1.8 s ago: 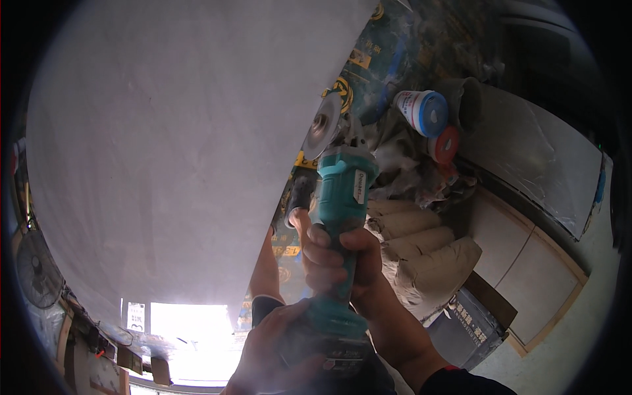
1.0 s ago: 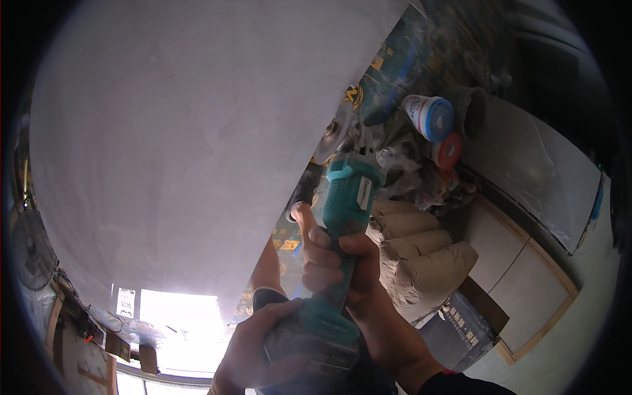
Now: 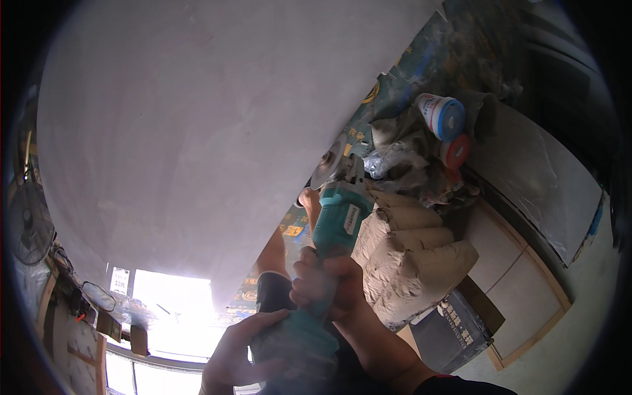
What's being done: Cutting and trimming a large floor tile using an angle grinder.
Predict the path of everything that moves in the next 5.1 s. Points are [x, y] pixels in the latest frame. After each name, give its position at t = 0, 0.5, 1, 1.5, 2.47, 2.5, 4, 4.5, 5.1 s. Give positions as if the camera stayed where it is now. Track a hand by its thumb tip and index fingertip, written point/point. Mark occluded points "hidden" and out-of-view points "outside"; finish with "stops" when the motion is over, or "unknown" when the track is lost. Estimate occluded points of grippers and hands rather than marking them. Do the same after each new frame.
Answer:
teal cordless angle grinder: [328, 257] [316, 273] [307, 280] [285, 299] [259, 326] [258, 328] [239, 348] [235, 350] [234, 354]
left hand: [286, 364]/[282, 313] [288, 372]/[278, 326] [271, 366]/[269, 322] [258, 369]/[259, 331] [242, 375]/[242, 345] [241, 376]/[241, 346] [227, 383]/[227, 360] [225, 386]/[225, 364] [226, 389]/[225, 367]
right hand: [335, 261]/[314, 264] [326, 277]/[306, 278] [312, 277]/[285, 263] [303, 286]/[284, 288] [272, 319]/[262, 316] [271, 320]/[261, 317] [252, 340]/[244, 336] [248, 344]/[240, 342] [245, 349]/[239, 347]

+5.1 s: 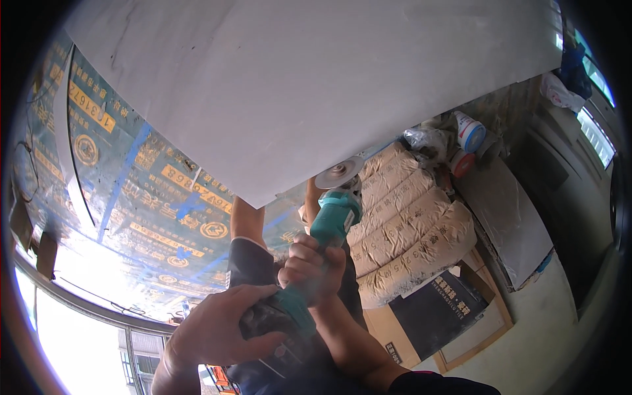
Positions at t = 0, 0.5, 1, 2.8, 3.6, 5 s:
teal cordless angle grinder: [316, 255] [301, 265] [291, 273] [364, 258] [415, 242] [453, 152]
large grey floor tile: [301, 47] [301, 47] [301, 47] [301, 47] outside hidden
left hand: [278, 343]/[270, 292] [268, 353]/[255, 304] [263, 359]/[250, 310] [314, 306]/[305, 279] [369, 92]/[352, 81] [479, 51]/[487, 39]
right hand: [333, 250]/[319, 246] [315, 262]/[301, 257] [305, 269]/[290, 265] [366, 265]/[351, 259] [415, 245]/[413, 247] [457, 151]/[453, 147]

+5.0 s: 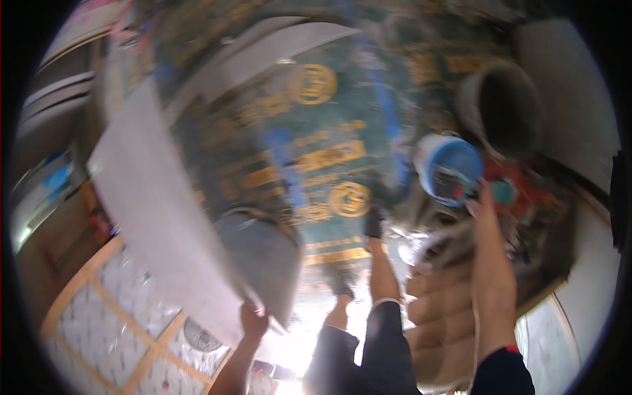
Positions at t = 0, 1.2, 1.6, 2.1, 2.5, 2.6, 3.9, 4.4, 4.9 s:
teal cordless angle grinder: [474, 188] hidden hidden hidden hidden hidden hidden [475, 174] [475, 174]
large grey floor tile: [173, 232] [212, 258] [225, 295] [243, 292] [249, 308] [245, 324] [158, 380] [137, 339] [152, 334]
left hand: [269, 309]/[256, 307] [305, 344]/[314, 339] [320, 345]/[323, 336] [335, 349]/[340, 342] [362, 369]/[363, 361] [360, 377]/[363, 371] outside outside outside
right hand: [478, 176]/[471, 175] [258, 247]/[265, 243] [248, 239]/[255, 227] [306, 261]/[311, 245] [320, 311]/[326, 282] [300, 331]/[308, 299] [87, 349]/[89, 341] [142, 374]/[146, 374] [110, 339]/[115, 341]

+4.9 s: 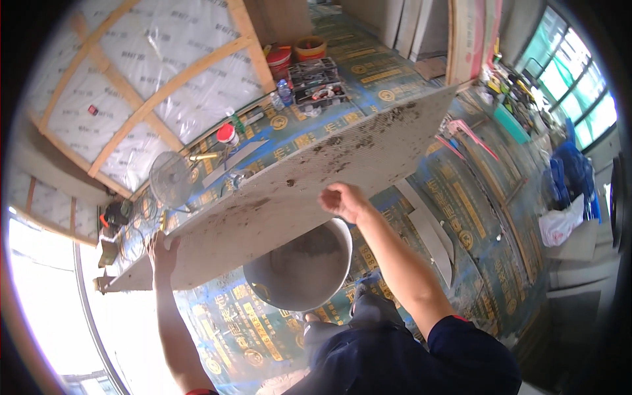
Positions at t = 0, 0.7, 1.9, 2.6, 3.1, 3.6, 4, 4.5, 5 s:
large grey floor tile: [286, 202] [220, 241] [185, 271] [151, 267] [151, 259] [176, 246] [212, 225] [262, 218] [311, 185]
left hand: [177, 238]/[164, 233] [191, 235]/[180, 233] [142, 291]/[142, 286] [117, 303]/[123, 295] [116, 297]/[128, 291] [137, 235]/[146, 232] [177, 184]/[181, 185] [243, 188]/[243, 191] [300, 202]/[303, 205]
right hand: [331, 185]/[325, 188] [245, 252]/[246, 253] [247, 230]/[259, 225] [191, 259]/[205, 254] [175, 267]/[187, 264] [167, 263]/[182, 263] [166, 266]/[174, 279] [167, 262]/[169, 271] [160, 252]/[164, 260]

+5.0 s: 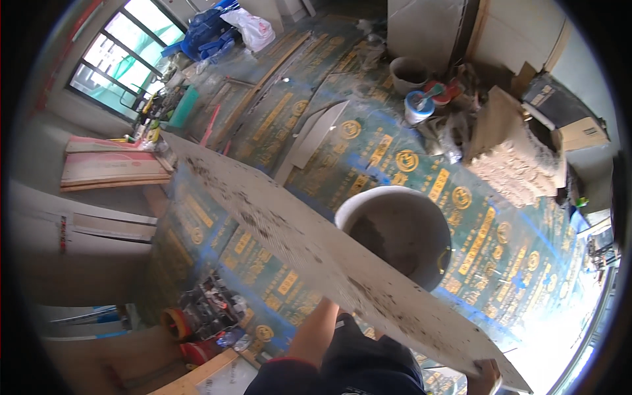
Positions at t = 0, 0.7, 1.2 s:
large grey floor tile: [316, 257] [330, 242] [329, 237]
left hand: [339, 268]/[341, 265] [219, 161]/[219, 173] [213, 139]/[213, 158]

